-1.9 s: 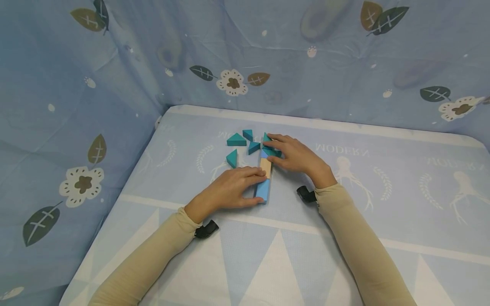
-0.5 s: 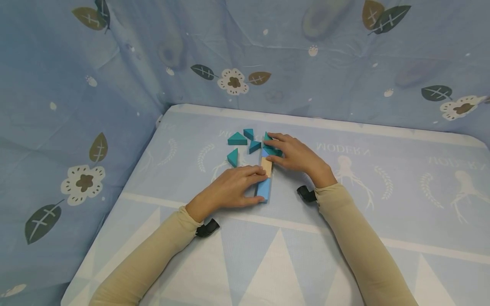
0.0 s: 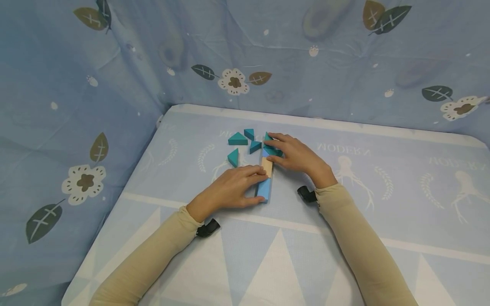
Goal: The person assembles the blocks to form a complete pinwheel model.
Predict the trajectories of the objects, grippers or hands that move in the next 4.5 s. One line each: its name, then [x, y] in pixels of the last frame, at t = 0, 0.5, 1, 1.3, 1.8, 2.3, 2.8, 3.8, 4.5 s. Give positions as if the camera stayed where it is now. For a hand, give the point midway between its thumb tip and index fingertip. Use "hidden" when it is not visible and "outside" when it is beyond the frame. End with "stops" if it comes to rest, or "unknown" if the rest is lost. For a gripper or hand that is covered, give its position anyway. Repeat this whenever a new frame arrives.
large teal triangular block: [238, 139] [238, 139] [238, 139] [238, 139] [242, 144] [241, 139] [237, 139] hidden [228, 135]
left hand: [264, 190] [265, 188] [251, 165] [240, 148] [249, 145] [243, 140] [236, 138] [252, 146] [254, 146]
right hand: [264, 151] [263, 151] [265, 151] [267, 165] [260, 188] stops

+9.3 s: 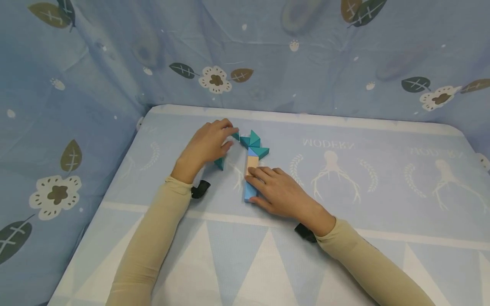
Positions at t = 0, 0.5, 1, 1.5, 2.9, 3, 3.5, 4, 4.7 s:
large teal triangular block: [212, 137] [212, 137] [213, 137] [221, 140] [232, 143] [232, 143] [234, 144] [236, 143] [238, 144]
left hand: [233, 138] [205, 135] [206, 135] [215, 139] [225, 142] [225, 142] [227, 142] [229, 142] [232, 142]

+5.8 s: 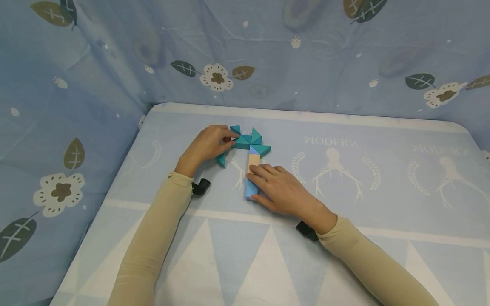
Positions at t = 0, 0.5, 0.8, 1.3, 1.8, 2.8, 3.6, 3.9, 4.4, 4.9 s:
small dark teal triangular block: [236, 129] [236, 129] [236, 129] [236, 129] [236, 129] [231, 132] [228, 131] [224, 134] [221, 141] [221, 149]
large teal triangular block: [222, 159] [222, 159] [221, 157] [218, 165] [215, 171] stops
left hand: [235, 141] [232, 139] [221, 147] [218, 157] [221, 134] [226, 132] [224, 132] [220, 135] [215, 142] [214, 149]

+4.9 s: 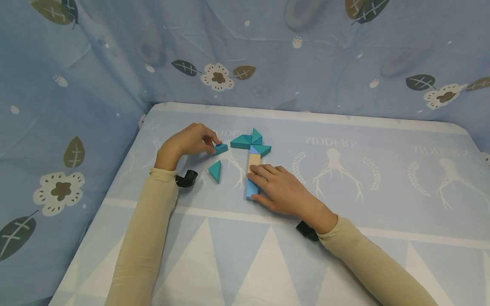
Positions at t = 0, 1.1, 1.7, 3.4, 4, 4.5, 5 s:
small dark teal triangular block: [221, 149] [230, 151] [235, 151] [244, 149] stops
left hand: [214, 149] [224, 151] [229, 151] [238, 150] stops

